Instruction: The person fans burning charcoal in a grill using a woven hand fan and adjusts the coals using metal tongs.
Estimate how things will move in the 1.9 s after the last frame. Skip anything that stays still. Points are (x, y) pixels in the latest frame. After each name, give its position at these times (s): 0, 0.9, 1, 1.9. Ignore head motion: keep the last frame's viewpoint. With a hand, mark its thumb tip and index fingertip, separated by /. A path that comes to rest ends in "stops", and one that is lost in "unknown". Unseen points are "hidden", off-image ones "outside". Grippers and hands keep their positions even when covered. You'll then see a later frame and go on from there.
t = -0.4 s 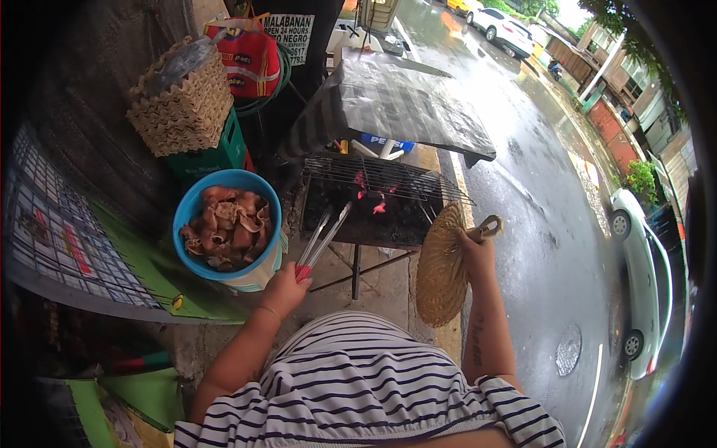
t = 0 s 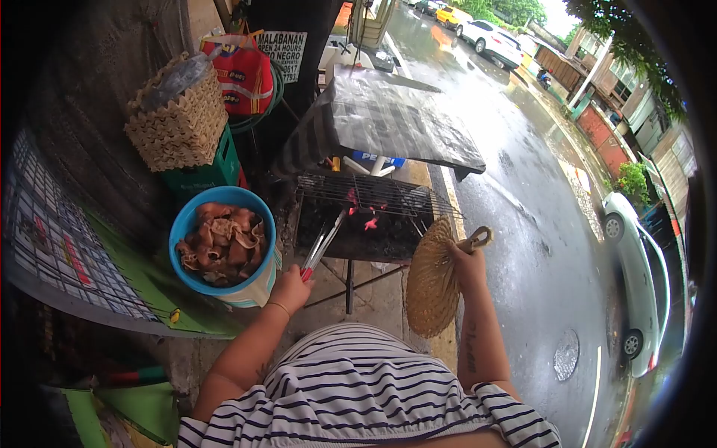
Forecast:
metal tongs with red handle: (323, 244) (323, 227) (320, 226) (323, 256)
woven hand fan: (434, 280) (431, 274) (429, 274) (418, 280)
left hand: (312, 282)/(298, 274) (312, 262)/(301, 253) (309, 265)/(298, 256) (309, 275)/(299, 263)
right hand: (450, 242)/(451, 249) (448, 234)/(448, 244) (447, 234)/(447, 243) (437, 233)/(438, 240)

